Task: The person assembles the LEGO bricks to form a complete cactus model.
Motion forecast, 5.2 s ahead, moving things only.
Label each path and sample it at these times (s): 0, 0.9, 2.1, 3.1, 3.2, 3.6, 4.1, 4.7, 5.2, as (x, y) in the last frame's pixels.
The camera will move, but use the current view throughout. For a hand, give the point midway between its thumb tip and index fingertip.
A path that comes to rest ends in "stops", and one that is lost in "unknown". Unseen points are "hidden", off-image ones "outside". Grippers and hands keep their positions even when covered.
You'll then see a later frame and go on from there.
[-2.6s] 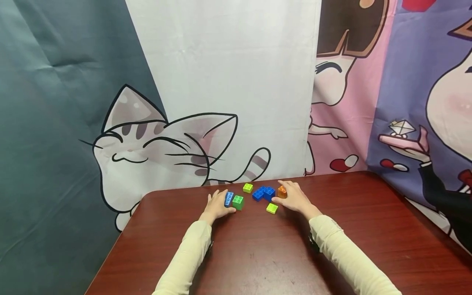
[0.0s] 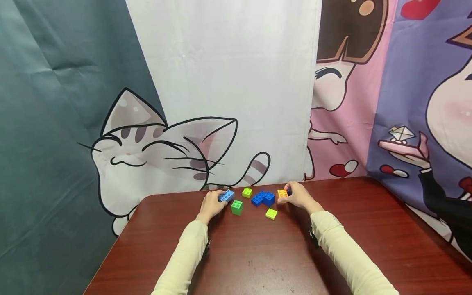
light blue long brick: (226, 196) (242, 190) (262, 221) (267, 226) stops
orange brick: (282, 194) (267, 203) (261, 235) (260, 239) stops
left hand: (225, 198) (240, 193) (260, 224) (264, 228) stops
right hand: (282, 197) (266, 205) (259, 230) (262, 231) stops

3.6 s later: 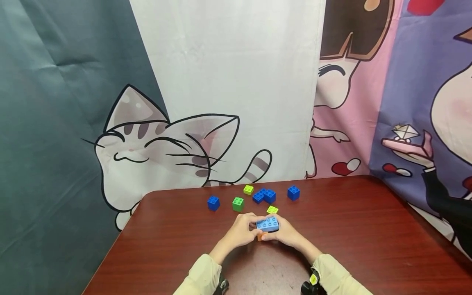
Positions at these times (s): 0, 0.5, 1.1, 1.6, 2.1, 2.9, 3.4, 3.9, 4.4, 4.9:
left hand: (264, 226) (264, 226) (264, 226) (265, 226) (265, 227) (265, 227) (265, 226) (260, 219) (254, 209) (249, 194)

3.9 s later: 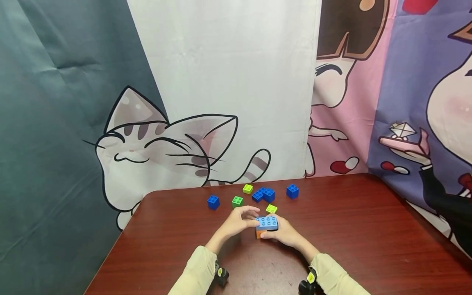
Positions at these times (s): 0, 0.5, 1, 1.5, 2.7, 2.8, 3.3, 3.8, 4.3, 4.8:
left hand: (259, 218) (253, 208) (248, 193) (244, 190) stops

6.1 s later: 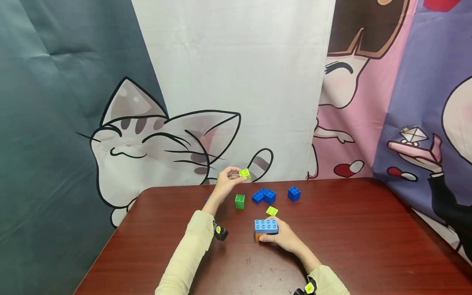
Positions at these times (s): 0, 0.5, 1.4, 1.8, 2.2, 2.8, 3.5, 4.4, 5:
lime green square brick: (245, 174) (246, 181) (251, 204) (252, 208) (255, 211) (257, 214) stops
left hand: (243, 176) (245, 183) (252, 205) (254, 209) (257, 211) (259, 214) stops

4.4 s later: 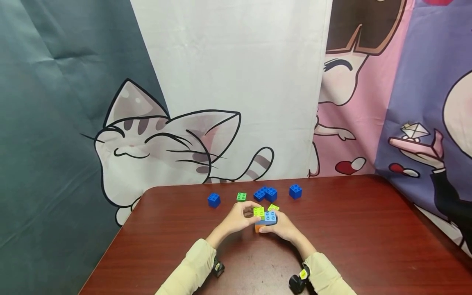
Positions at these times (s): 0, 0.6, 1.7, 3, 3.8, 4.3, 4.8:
left hand: (262, 214) (262, 215) (262, 215) (262, 218) (261, 218) (262, 213) (259, 197)

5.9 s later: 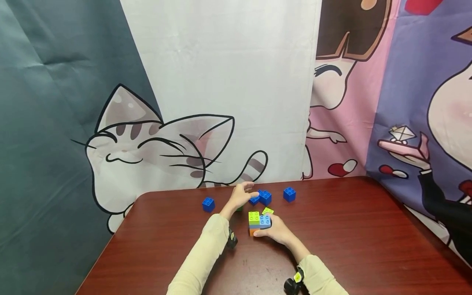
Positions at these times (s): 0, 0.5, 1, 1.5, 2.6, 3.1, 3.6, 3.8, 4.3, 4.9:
dark blue long brick: (255, 199) (255, 199) (255, 199) (255, 196) (254, 195) (254, 193) (249, 189) (249, 189) (252, 191) (249, 194)

